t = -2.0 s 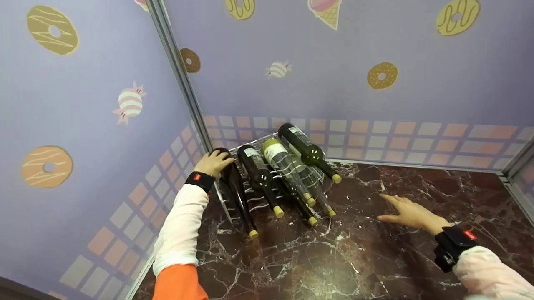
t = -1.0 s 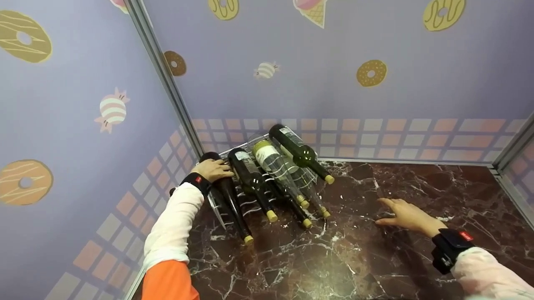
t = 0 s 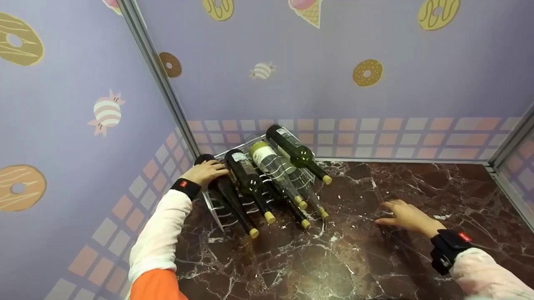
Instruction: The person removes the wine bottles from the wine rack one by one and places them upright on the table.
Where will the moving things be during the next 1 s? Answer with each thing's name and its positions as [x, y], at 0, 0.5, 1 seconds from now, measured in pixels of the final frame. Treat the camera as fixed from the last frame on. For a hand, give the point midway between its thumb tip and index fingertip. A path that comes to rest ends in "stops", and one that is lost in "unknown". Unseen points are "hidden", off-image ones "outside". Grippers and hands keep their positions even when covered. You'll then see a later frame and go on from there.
tall brown wine bottle: [226, 192] [221, 173] [248, 138]
left hand: [218, 175] [212, 163] [237, 136]

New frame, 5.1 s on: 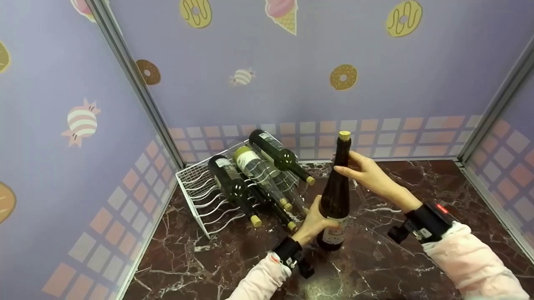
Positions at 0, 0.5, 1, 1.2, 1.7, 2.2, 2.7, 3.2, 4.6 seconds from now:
tall brown wine bottle: [336, 196] [338, 197] [344, 196] [349, 194] [374, 179] [383, 172] [378, 167] [374, 161] [369, 155]
left hand: [332, 209] [334, 209] [337, 206] [339, 206] [322, 212] [315, 229] [312, 235] [312, 236] [320, 241]
right hand: [333, 159] [335, 160] [342, 157] [346, 155] [371, 142] [383, 133] [379, 128] [374, 126] [368, 118]

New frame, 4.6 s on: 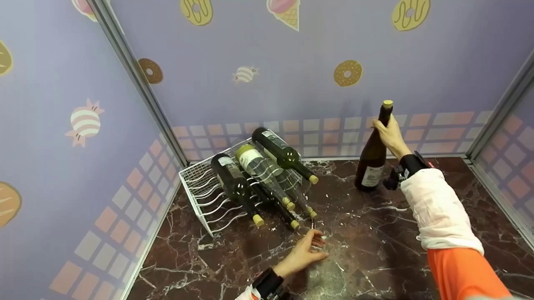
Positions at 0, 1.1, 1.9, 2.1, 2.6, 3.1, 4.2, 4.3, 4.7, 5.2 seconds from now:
left hand: [323, 241] [326, 239] [326, 225] [320, 216] [272, 165] [228, 159] [231, 173] [232, 174] stops
right hand: [372, 115] [382, 102] [334, 177] [335, 185] [338, 189] [340, 190] [341, 192] [341, 192] [340, 195] [340, 197]

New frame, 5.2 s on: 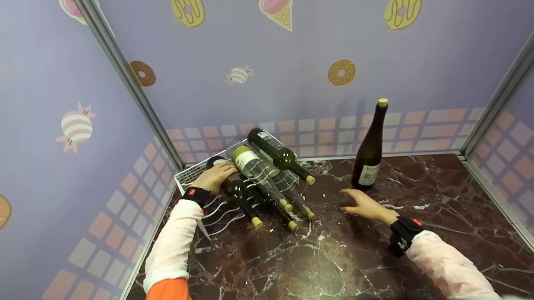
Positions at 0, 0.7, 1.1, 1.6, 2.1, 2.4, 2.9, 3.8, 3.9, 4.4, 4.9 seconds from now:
dark green wine bottle: [233, 187] [235, 185] [235, 177] [252, 168] [254, 171] [257, 184] [274, 200] [314, 212] [317, 213] [325, 215] [325, 212]
left hand: [230, 180] [232, 180] [226, 170] [238, 170] [253, 177] [258, 188] [278, 205] [314, 215] [317, 217] [325, 219] [326, 216]
right hand: [337, 197] [342, 197] [342, 197] [344, 195] [344, 194] [345, 194] [346, 194] [346, 193] [346, 193] [345, 186] [336, 168]

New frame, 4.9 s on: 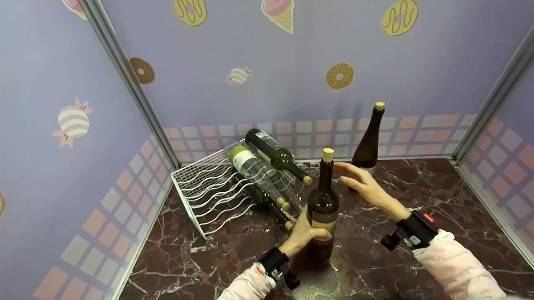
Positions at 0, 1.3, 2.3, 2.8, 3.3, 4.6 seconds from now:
dark green wine bottle: [323, 211] [336, 214] [383, 193] [396, 177] [395, 168] [390, 160]
left hand: [323, 216] [335, 221] [323, 227] [310, 231] [307, 233] [311, 235]
right hand: [334, 169] [329, 174] [379, 154] [396, 138] [396, 130] [392, 125]

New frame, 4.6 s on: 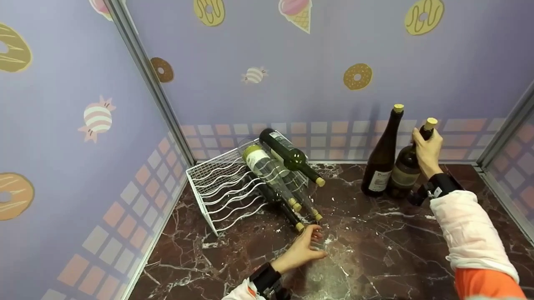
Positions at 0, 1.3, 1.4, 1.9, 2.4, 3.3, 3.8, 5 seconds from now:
left hand: [322, 237] [325, 241] [324, 240] [326, 240] [324, 236] [291, 186] [259, 165] [265, 166]
right hand: [411, 128] [422, 106] [419, 103] [368, 134] [339, 186] [348, 214] stops

